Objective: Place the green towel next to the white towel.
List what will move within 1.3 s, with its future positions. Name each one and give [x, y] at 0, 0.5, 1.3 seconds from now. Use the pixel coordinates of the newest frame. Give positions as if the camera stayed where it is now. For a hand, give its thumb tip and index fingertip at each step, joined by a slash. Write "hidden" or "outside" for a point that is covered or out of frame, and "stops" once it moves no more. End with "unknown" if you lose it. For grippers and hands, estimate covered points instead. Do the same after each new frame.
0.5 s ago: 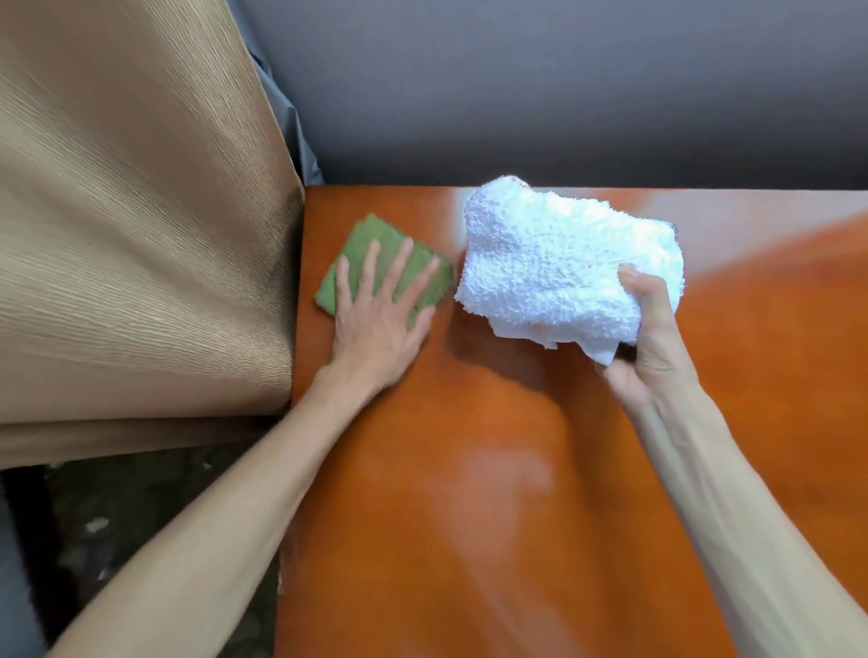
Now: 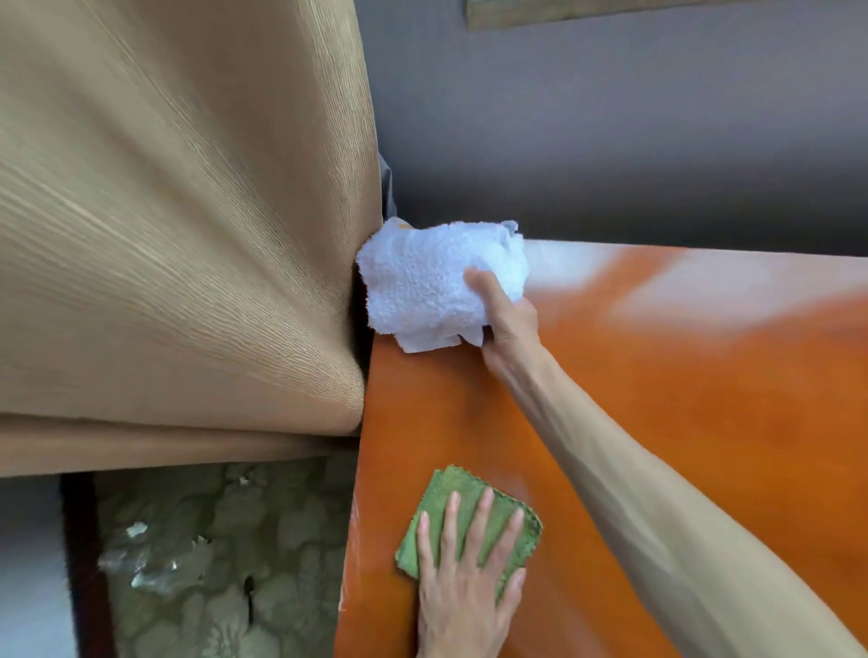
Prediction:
green towel: [468, 526] [473, 539] [439, 407]
left hand: [512, 576]/[505, 505] [451, 521]/[416, 476] [407, 396]/[391, 390]
right hand: [463, 276]/[473, 276] [513, 446]/[528, 419] [461, 437]/[463, 404]

